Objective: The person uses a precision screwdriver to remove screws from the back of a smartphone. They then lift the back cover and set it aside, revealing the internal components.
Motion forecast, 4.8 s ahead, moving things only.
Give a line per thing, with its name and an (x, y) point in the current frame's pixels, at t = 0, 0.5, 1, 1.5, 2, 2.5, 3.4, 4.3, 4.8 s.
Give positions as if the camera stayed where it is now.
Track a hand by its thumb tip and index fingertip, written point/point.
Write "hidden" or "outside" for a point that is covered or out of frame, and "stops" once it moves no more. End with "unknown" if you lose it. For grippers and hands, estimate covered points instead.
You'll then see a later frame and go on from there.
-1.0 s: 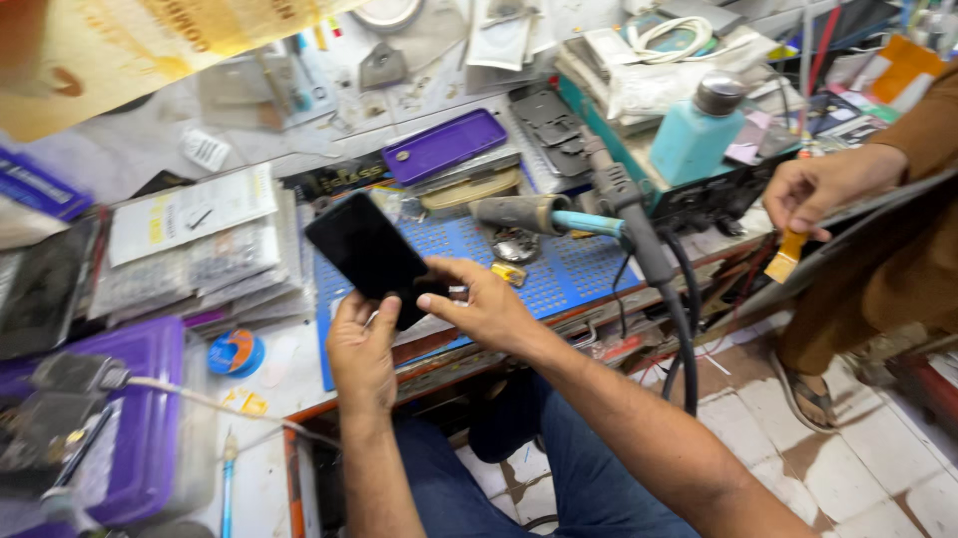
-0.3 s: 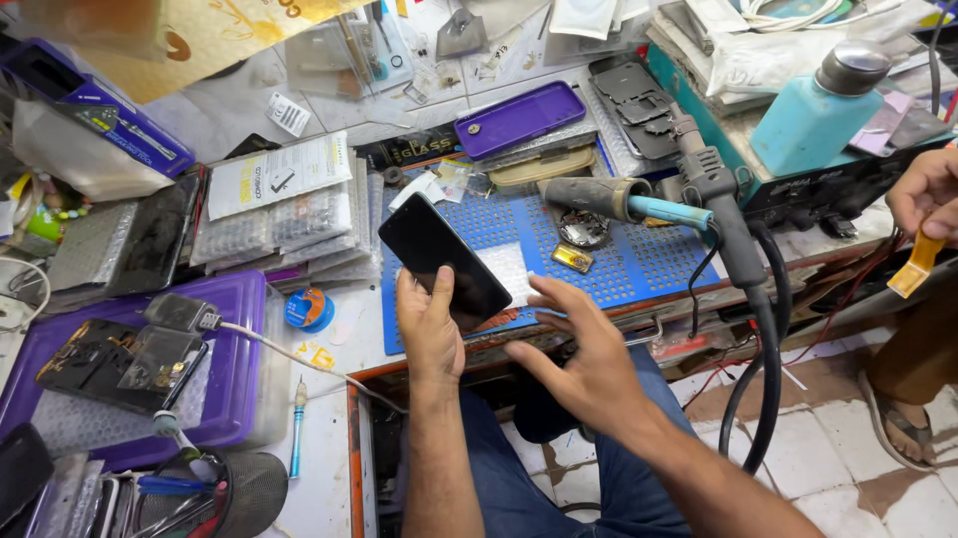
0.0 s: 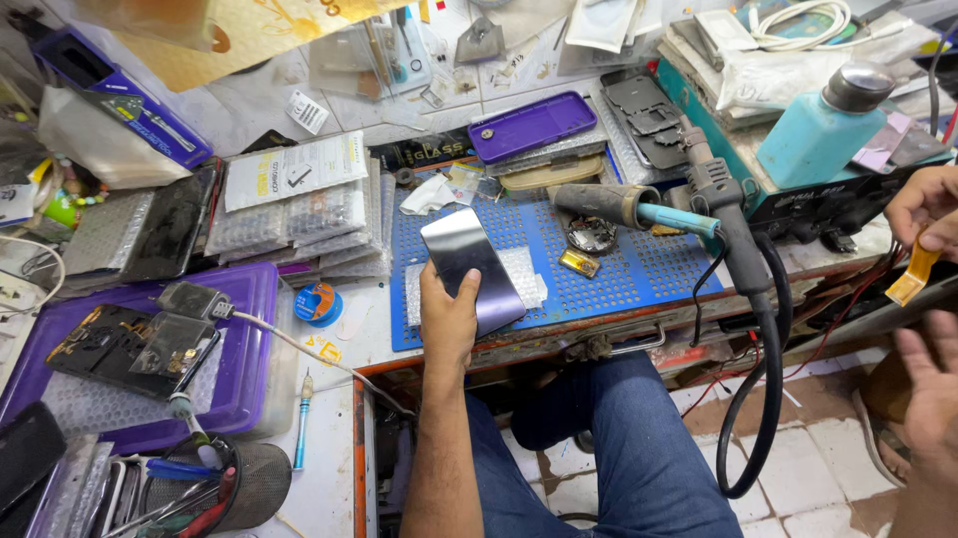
black smartphone: (473, 269) (481, 272) (485, 277) (465, 282) (451, 283) (464, 271) (458, 271) (455, 276) (454, 278)
orange flex cable: (916, 267) (588, 435) outside outside outside stops
left hand: (476, 271)/(447, 248) (483, 272)/(453, 254) (490, 277)/(461, 260) (477, 466)/(474, 434) (448, 285)/(435, 267) (462, 285)/(449, 248) (457, 282)/(435, 242) stops
right hand: (738, 345)/(782, 296) (731, 304)/(759, 273) (669, 365)/(686, 333) outside (452, 324)/(457, 308) (483, 290)/(497, 264) (485, 287)/(489, 268) stops

